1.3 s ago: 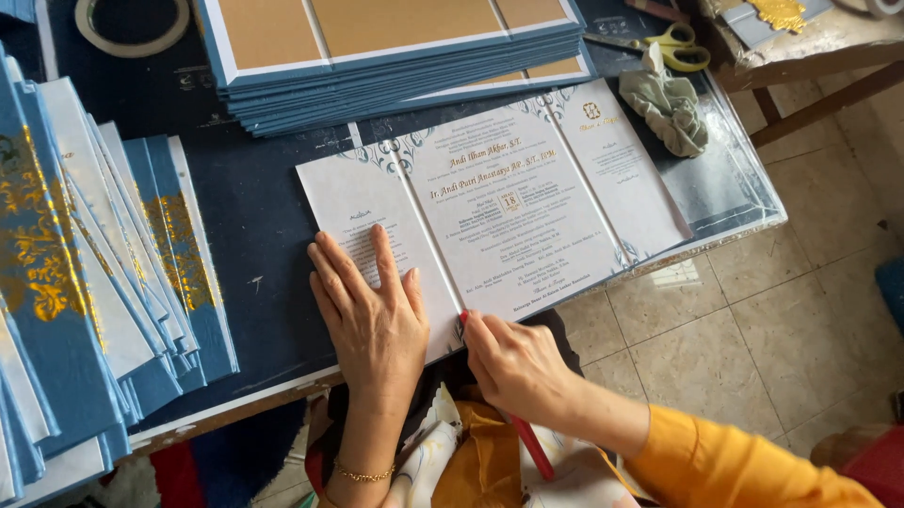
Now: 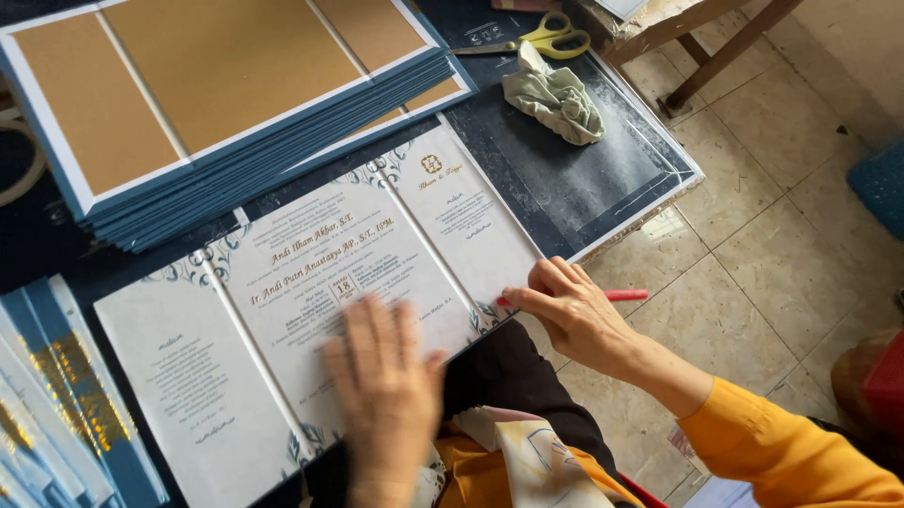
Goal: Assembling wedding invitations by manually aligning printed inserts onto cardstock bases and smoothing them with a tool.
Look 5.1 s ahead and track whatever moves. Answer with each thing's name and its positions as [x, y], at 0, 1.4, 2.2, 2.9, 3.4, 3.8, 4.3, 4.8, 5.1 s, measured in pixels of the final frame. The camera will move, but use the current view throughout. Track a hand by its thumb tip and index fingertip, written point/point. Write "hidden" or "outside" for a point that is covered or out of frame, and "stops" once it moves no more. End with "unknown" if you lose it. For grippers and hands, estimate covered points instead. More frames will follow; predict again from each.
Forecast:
red pen-like smoothing tool: [572, 298] [545, 270] [527, 288] [505, 308] [430, 277] [386, 195] [445, 330] [380, 288] [386, 299]
left hand: [441, 354]/[396, 306] [487, 334]/[479, 314] [480, 349]/[481, 326] [231, 387]/[184, 365] [220, 398]/[172, 375] [246, 391]/[194, 367] stops
right hand: [534, 299]/[506, 298] [499, 284]/[489, 291] [498, 295]/[463, 302] [477, 318]/[439, 330] [401, 298]/[369, 310] [332, 208]/[339, 219] [420, 339]/[381, 359] [336, 309]/[329, 322] [350, 312]/[334, 335]

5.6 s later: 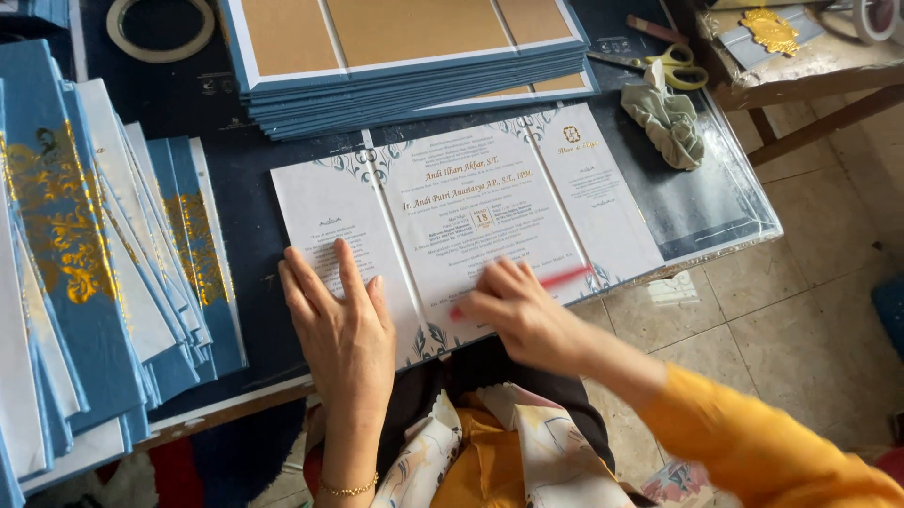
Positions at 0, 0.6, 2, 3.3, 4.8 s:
red pen-like smoothing tool: [521, 291] [459, 191] [339, 174] [510, 346] [693, 148]
crumpled pale green cloth: [664, 121] [664, 121] [664, 121] [664, 121] [637, 98]
left hand: [374, 279]/[337, 243] [373, 282]/[339, 245] [358, 391]/[371, 378] [374, 284]/[338, 245] [389, 287]/[353, 243]
right hand: [485, 299]/[458, 306] [414, 196]/[398, 201] [304, 187]/[273, 194] [478, 332]/[452, 302] [643, 126]/[654, 104]

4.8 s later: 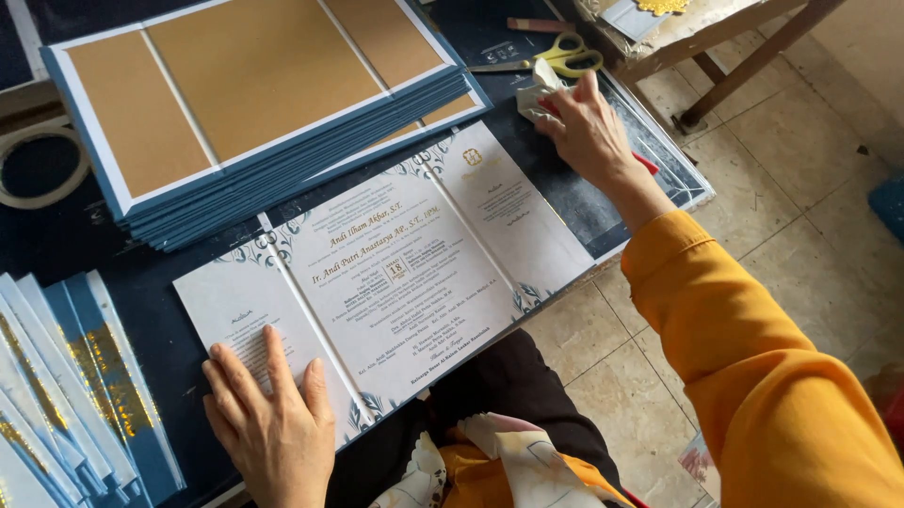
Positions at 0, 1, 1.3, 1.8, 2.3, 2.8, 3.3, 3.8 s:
red pen-like smoothing tool: [599, 137] [462, 167] [557, 275] [262, 275] [524, 157] [523, 320] [615, 288] [382, 443]
crumpled pale green cloth: [542, 96] [458, 132] [499, 211] [256, 229] [508, 105] [539, 257] [558, 226] [306, 386]
left hand: [315, 365]/[268, 332] [320, 361]/[266, 328] [321, 360]/[264, 326] [322, 363]/[266, 333] [315, 366]/[262, 335] [318, 360]/[267, 329] [254, 425]/[228, 395] [253, 431]/[227, 399]
right hand: [545, 128]/[549, 104] [415, 168]/[422, 164] [507, 275]/[501, 264] [213, 289]/[204, 261] [482, 148]/[487, 140] [496, 307]/[489, 287] [575, 267]/[577, 258] [351, 448]/[325, 425]

